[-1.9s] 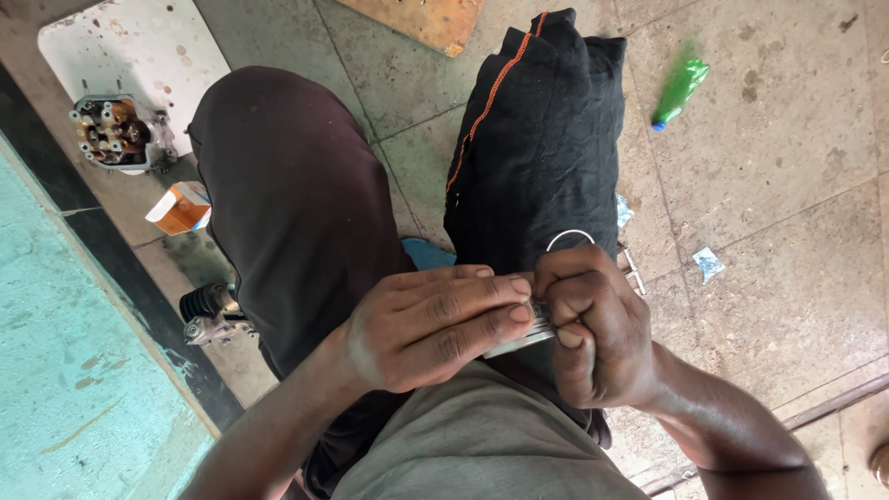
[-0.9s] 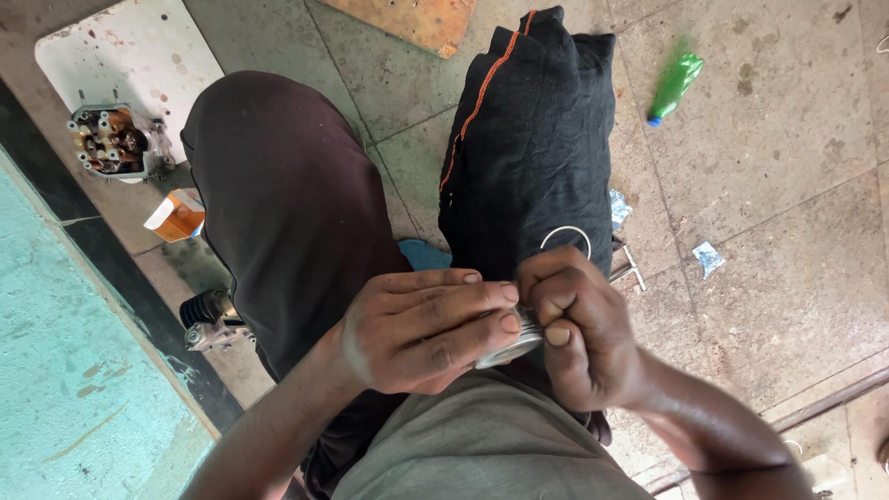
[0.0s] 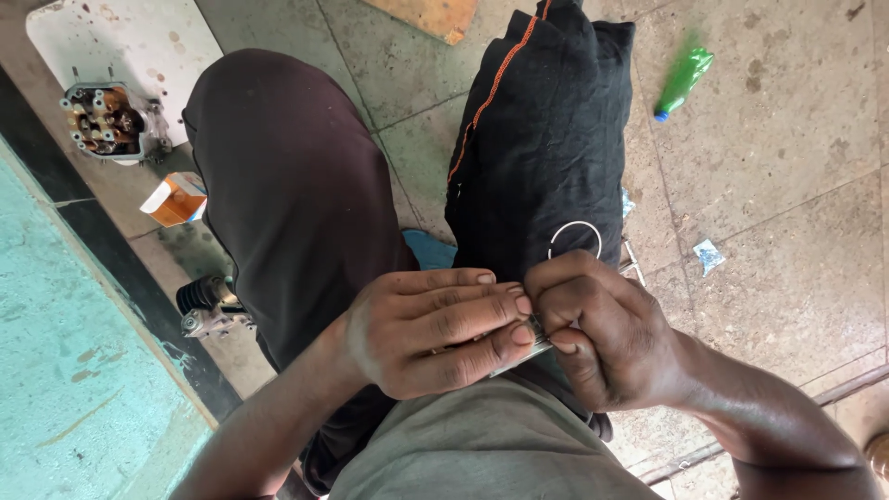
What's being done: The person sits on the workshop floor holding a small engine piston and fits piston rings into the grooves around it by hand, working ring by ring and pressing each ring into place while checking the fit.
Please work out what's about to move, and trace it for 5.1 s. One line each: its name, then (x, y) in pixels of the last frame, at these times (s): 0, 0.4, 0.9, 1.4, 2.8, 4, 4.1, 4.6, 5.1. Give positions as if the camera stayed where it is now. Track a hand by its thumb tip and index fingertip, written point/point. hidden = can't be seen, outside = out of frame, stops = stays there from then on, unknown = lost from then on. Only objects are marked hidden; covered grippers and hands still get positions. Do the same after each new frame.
small silver engine piston: (522, 344) (522, 347) (515, 342) (521, 298) (506, 271) (518, 292) (516, 294) (512, 303) (516, 306)
left hand: (526, 347)/(524, 334) (523, 345)/(522, 334) (516, 337)/(518, 315) (525, 305)/(525, 271) (519, 329)/(491, 234) (533, 340)/(476, 270) (525, 343)/(476, 267) (509, 343)/(482, 269) (523, 364)/(482, 263)
right hand: (551, 335)/(549, 320) (552, 331)/(546, 318) (552, 336)/(553, 311) (504, 329)/(543, 253) (532, 334)/(526, 226) (547, 317)/(514, 247) (543, 321)/(521, 263) (544, 329)/(518, 271) (547, 325)/(523, 275)

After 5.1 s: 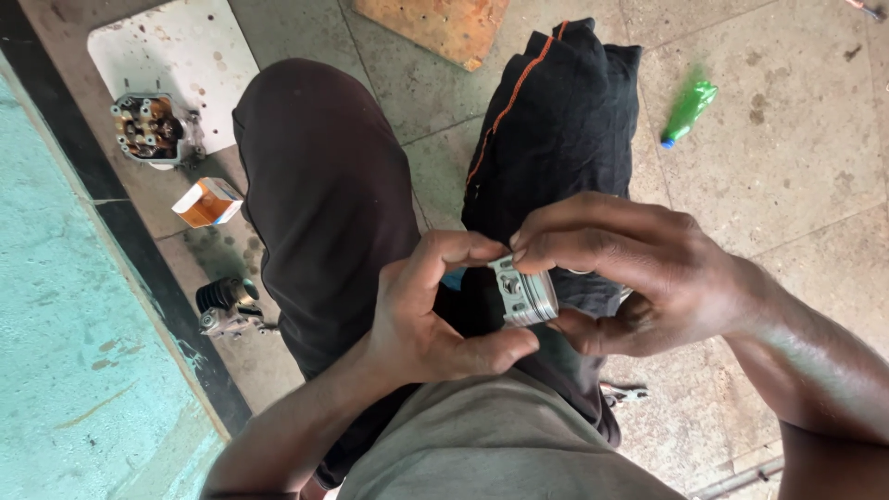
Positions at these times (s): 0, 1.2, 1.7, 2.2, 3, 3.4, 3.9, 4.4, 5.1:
small silver engine piston: (524, 290) (521, 298) (521, 297) (520, 298) (526, 298) (525, 297) (520, 300) (526, 314) (466, 265)
left hand: (529, 344)/(492, 249) (524, 318)/(506, 276) (514, 301)/(503, 289) (520, 328)/(498, 274) (521, 330)/(512, 280) (521, 330)/(507, 283) (504, 318)/(499, 310) (511, 337)/(511, 337) (469, 322)/(438, 228)
right hand: (552, 313)/(530, 258) (534, 331)/(532, 275) (531, 337)/(529, 267) (532, 330)/(531, 281) (535, 343)/(534, 266) (535, 343)/(533, 267) (536, 367)/(550, 244) (521, 365)/(530, 271) (604, 234)/(617, 212)

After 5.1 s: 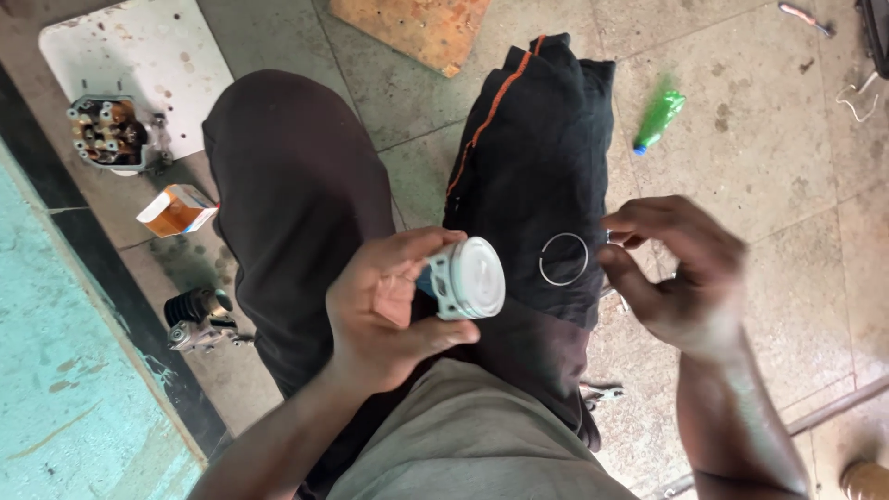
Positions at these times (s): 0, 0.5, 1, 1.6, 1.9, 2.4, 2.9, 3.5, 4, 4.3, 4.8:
small silver engine piston: (465, 279) (498, 299) (499, 315) (451, 250) (442, 244) (437, 236) (454, 232) (445, 286) (491, 343) (564, 391) (604, 407)
thin metal piston ring: (564, 260) (567, 261) (562, 277) (520, 290) (520, 279) hidden hidden (537, 279) (608, 332) (673, 385) (712, 414)
left hand: (468, 337)/(438, 241) (485, 342)/(478, 253) (488, 347)/(477, 289) (421, 285)/(444, 214) (407, 289)/(440, 227) (400, 279)/(453, 220) (403, 280)/(461, 222) (387, 356)/(457, 231) (430, 429)/(493, 233) outside/(561, 253) outside/(592, 257)
right hand: (599, 247)/(612, 226) (559, 292)/(567, 280) (569, 301)/(584, 299) (548, 282)/(542, 266) (552, 279)/(545, 262) (657, 354)/(642, 358) (580, 379)/(604, 351) (514, 334)/(551, 322) (542, 384)/(576, 397) (588, 423)/(638, 447) (585, 434)/(647, 455)

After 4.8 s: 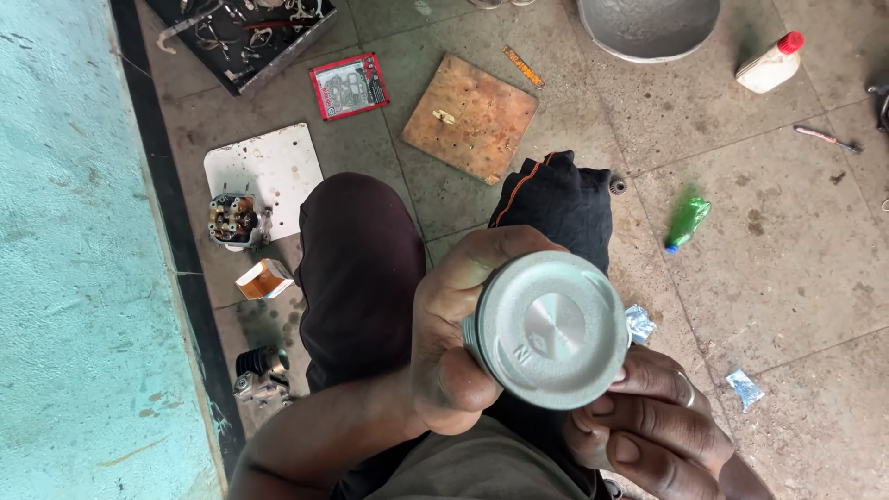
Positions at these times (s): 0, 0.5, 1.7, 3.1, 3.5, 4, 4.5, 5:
small silver engine piston: (546, 329) (512, 276) (517, 265) (514, 287) (513, 288) (505, 292) (501, 275) (495, 278)
thin metal piston ring: (626, 340) (582, 308) (543, 269) (533, 287) (534, 287) (526, 291) (512, 276) (513, 274)
left hand: (454, 394)/(549, 247) (454, 319)/(520, 224) (483, 291)/(504, 240) (492, 315)/(490, 255) (512, 343)/(490, 254) (505, 329)/(492, 256) (487, 299)/(492, 243) (504, 312)/(490, 247)
right hand: (576, 428)/(630, 446) (574, 356)/(593, 350) (558, 306)/(576, 288) (524, 349)/(531, 335) (527, 351)/(534, 330) (528, 341)/(542, 327) (520, 327)/(538, 309) (527, 328)/(520, 278)

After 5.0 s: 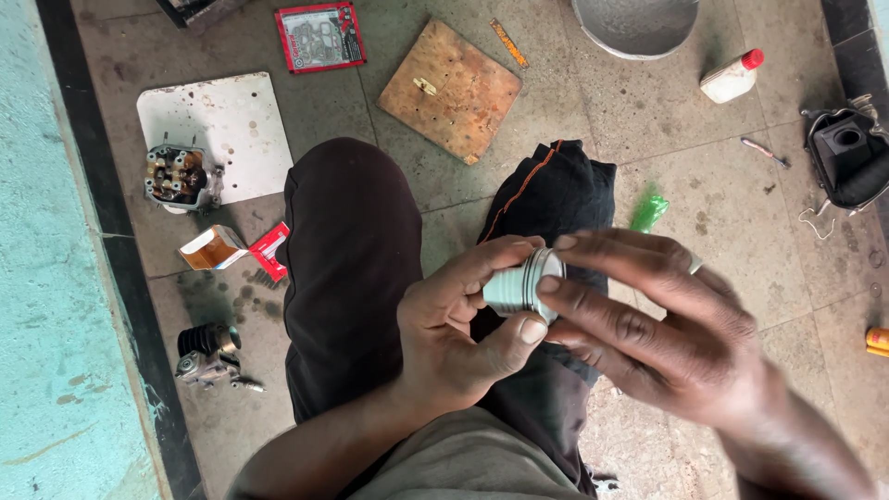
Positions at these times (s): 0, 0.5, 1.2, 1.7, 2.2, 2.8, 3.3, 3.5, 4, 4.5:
small silver engine piston: (525, 287) (527, 292) (529, 285) (536, 292) (531, 280) (516, 281) (526, 291) (531, 295) (519, 294) (567, 241)
left hand: (535, 325)/(519, 253) (536, 335)/(528, 252) (517, 306)/(531, 240) (523, 334)/(538, 241) (515, 318)/(534, 230) (498, 327)/(510, 233) (530, 308)/(534, 263) (543, 317)/(541, 265) (521, 316)/(518, 272) (544, 295)/(407, 161)
right hand: (553, 342)/(558, 290) (558, 352)/(542, 291) (559, 339)/(546, 263) (564, 353)/(553, 253) (545, 336)/(552, 239) (538, 321)/(565, 232) (538, 346)/(565, 255) (532, 340)/(567, 259) (534, 334)/(551, 255) (565, 291)/(588, 229)

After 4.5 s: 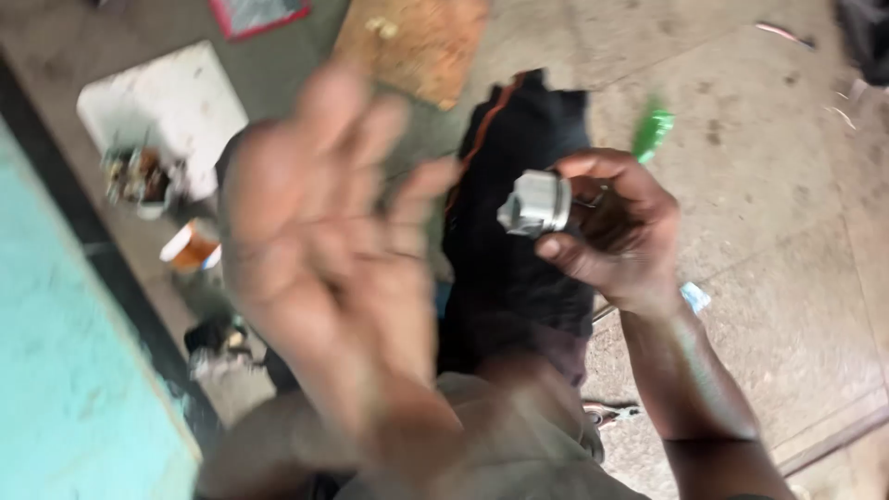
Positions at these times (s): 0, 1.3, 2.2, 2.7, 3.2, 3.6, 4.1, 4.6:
small silver engine piston: (536, 203) (486, 246) (464, 273) (462, 258) (451, 259) (449, 256) (446, 256) (455, 263)
left hand: (487, 292)/(291, 163) (382, 352)/(300, 276) (454, 291)/(469, 231) (408, 235)/(465, 234) (400, 238)/(465, 235) (393, 239)/(462, 242) (387, 240)/(456, 243) (386, 244)/(463, 232)
right hand: (540, 258)/(557, 185) (493, 283)/(519, 203) (484, 325)/(485, 245) (469, 327)/(449, 217) (464, 324)/(444, 223) (444, 309)/(455, 218) (438, 314)/(456, 218) (452, 321)/(475, 224)

